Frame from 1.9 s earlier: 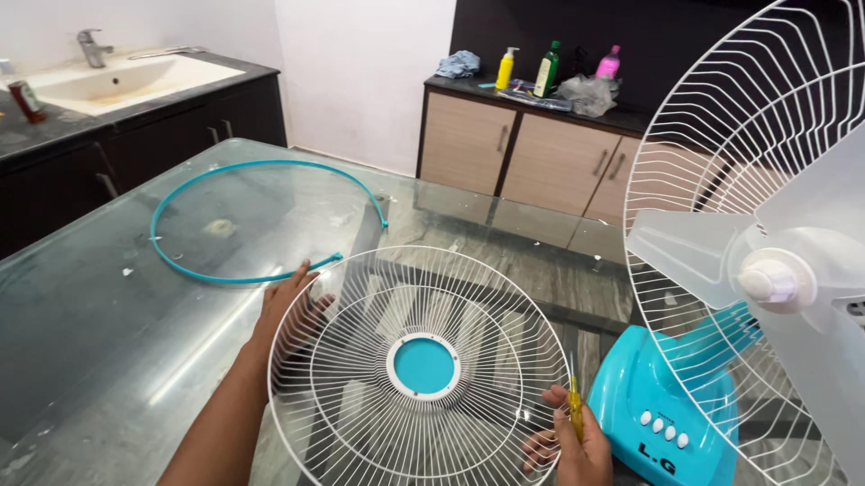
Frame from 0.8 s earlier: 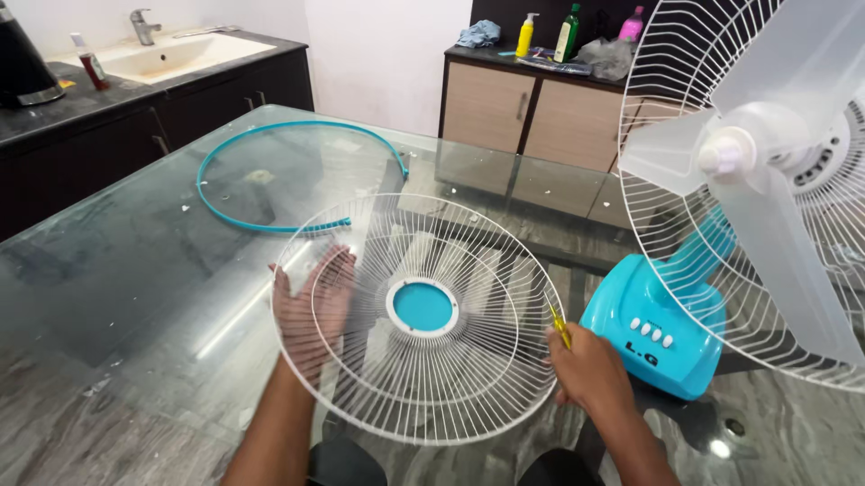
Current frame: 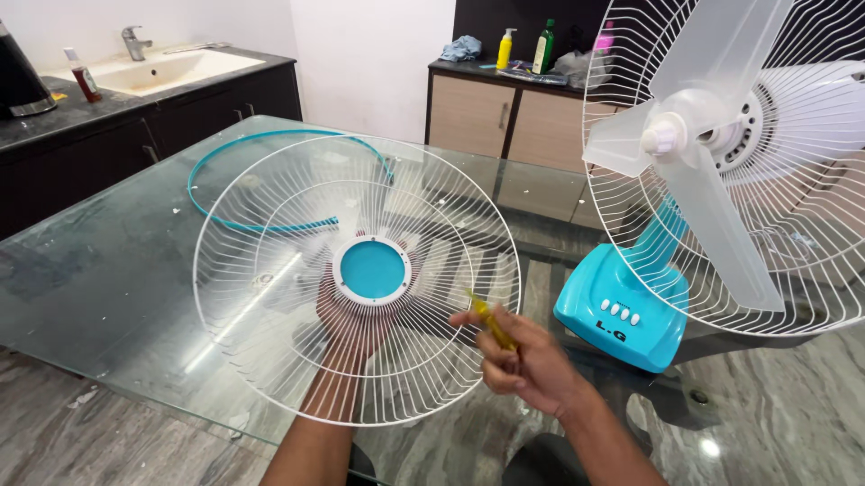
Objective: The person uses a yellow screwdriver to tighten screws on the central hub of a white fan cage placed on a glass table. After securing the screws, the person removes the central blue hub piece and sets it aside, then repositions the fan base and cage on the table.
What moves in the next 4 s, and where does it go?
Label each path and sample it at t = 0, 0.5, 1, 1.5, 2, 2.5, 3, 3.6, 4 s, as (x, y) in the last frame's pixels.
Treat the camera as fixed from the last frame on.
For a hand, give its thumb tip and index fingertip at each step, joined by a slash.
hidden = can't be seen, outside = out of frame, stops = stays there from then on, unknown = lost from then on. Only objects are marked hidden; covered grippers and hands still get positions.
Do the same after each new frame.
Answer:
white wire fan cage with blue hub: (369, 273) (405, 286) (408, 325) (414, 339) (428, 343) (434, 344) stops
yellow screwdriver: (487, 319) (514, 283) (539, 294) (538, 291) (472, 261) (472, 275) stops
left hand: (330, 255)/(385, 243) (363, 248)/(417, 247) (190, 198)/(280, 197) (411, 318)/(413, 295) (422, 332)/(428, 304) (428, 336)/(438, 310) (457, 325)/(448, 308) (450, 335)/(450, 317) (438, 318)/(454, 303)
right hand: (503, 303)/(456, 326) (510, 284)/(518, 274) (534, 301)/(542, 297) (538, 296)/(545, 289) (457, 274)/(460, 270) (463, 280)/(462, 273) (463, 298)/(468, 284) (469, 283)/(470, 257) (465, 290)/(473, 268)

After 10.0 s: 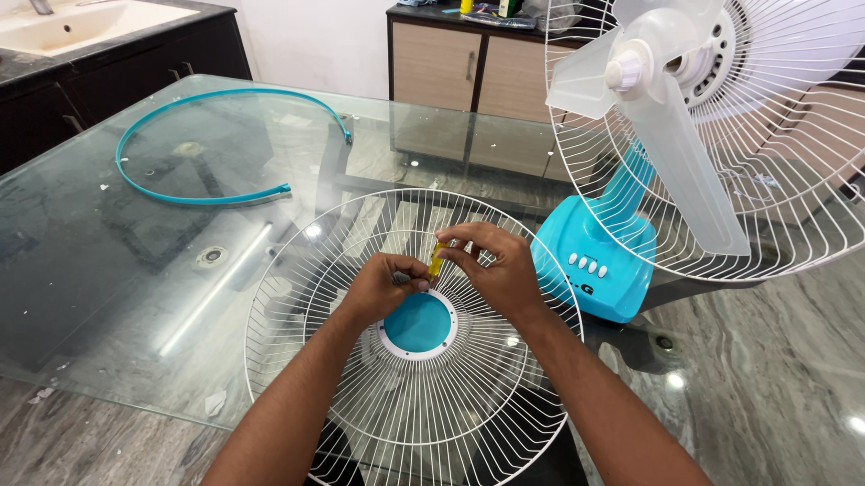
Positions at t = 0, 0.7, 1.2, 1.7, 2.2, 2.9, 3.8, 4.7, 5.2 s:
yellow screwdriver: (437, 261) (437, 257) (438, 259) (437, 261) (437, 260) (438, 260) (438, 259) (438, 262) (462, 251)
right hand: (438, 256)/(440, 237) (442, 253)/(440, 237) (440, 252)/(444, 240) (437, 256)/(441, 240) (440, 254)/(438, 237) (442, 250)/(443, 237) (441, 253)/(440, 237) (437, 257)/(437, 238) (458, 234)/(466, 213)

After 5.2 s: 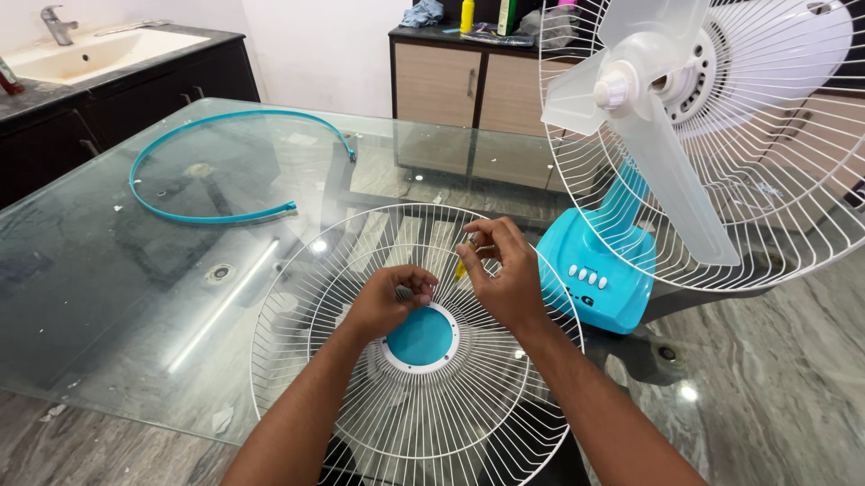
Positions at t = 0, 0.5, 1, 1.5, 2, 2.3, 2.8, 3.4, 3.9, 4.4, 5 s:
yellow screwdriver: (462, 265) (449, 306) (445, 310) (443, 307) (445, 306) (445, 308) (449, 309) (476, 298) (466, 303) (465, 306) (468, 311)
left hand: (428, 301)/(437, 285) (409, 262)/(412, 266) (223, 229)/(219, 225) (90, 338)/(87, 327) (81, 332)/(87, 323) (100, 243)/(98, 239) (436, 353)/(423, 310) (426, 335)/(425, 286) (77, 326)/(70, 317) (117, 308)/(112, 310) (691, 393)/(697, 387)
right hand: (458, 249)/(465, 228) (432, 320)/(426, 307) (429, 326)/(421, 311) (428, 322)/(418, 310) (429, 321)/(421, 311) (429, 324)/(419, 312) (436, 321)/(422, 306) (460, 308)/(453, 287) (454, 311)/(448, 288) (456, 314)/(452, 298) (460, 320)/(456, 304)

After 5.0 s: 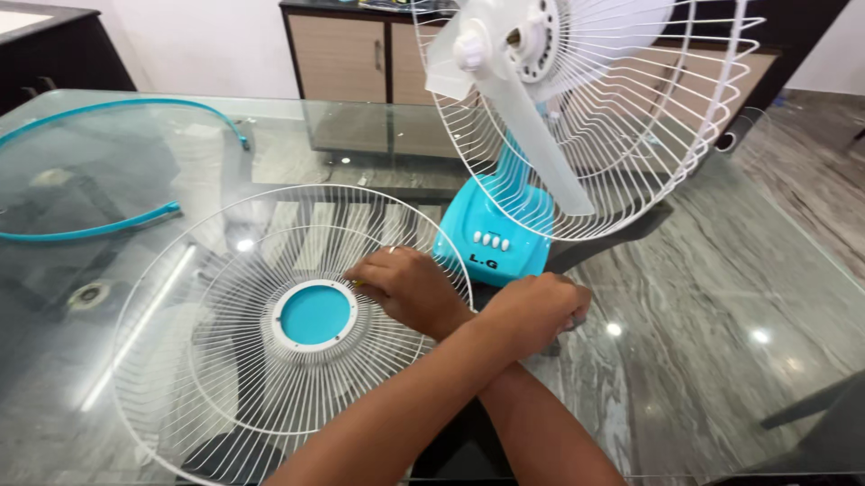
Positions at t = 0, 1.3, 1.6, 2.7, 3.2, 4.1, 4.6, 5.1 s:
yellow screwdriver: (362, 285) (346, 276) (324, 281) (274, 241) (298, 241) (299, 249) stops
left hand: (568, 323)/(572, 317) (285, 309)/(283, 283) (284, 327)/(295, 291) (306, 302)/(297, 279) (310, 295)/(301, 279) (313, 292)/(305, 281) (313, 289)/(303, 280) (313, 296)/(304, 282)
right hand: (356, 295)/(349, 280) (334, 288)/(331, 266) (323, 275)/(320, 249) (259, 231)/(265, 211) (291, 231)/(295, 210) (292, 241)/(295, 219) (292, 241)/(296, 220) (290, 244)/(286, 224)

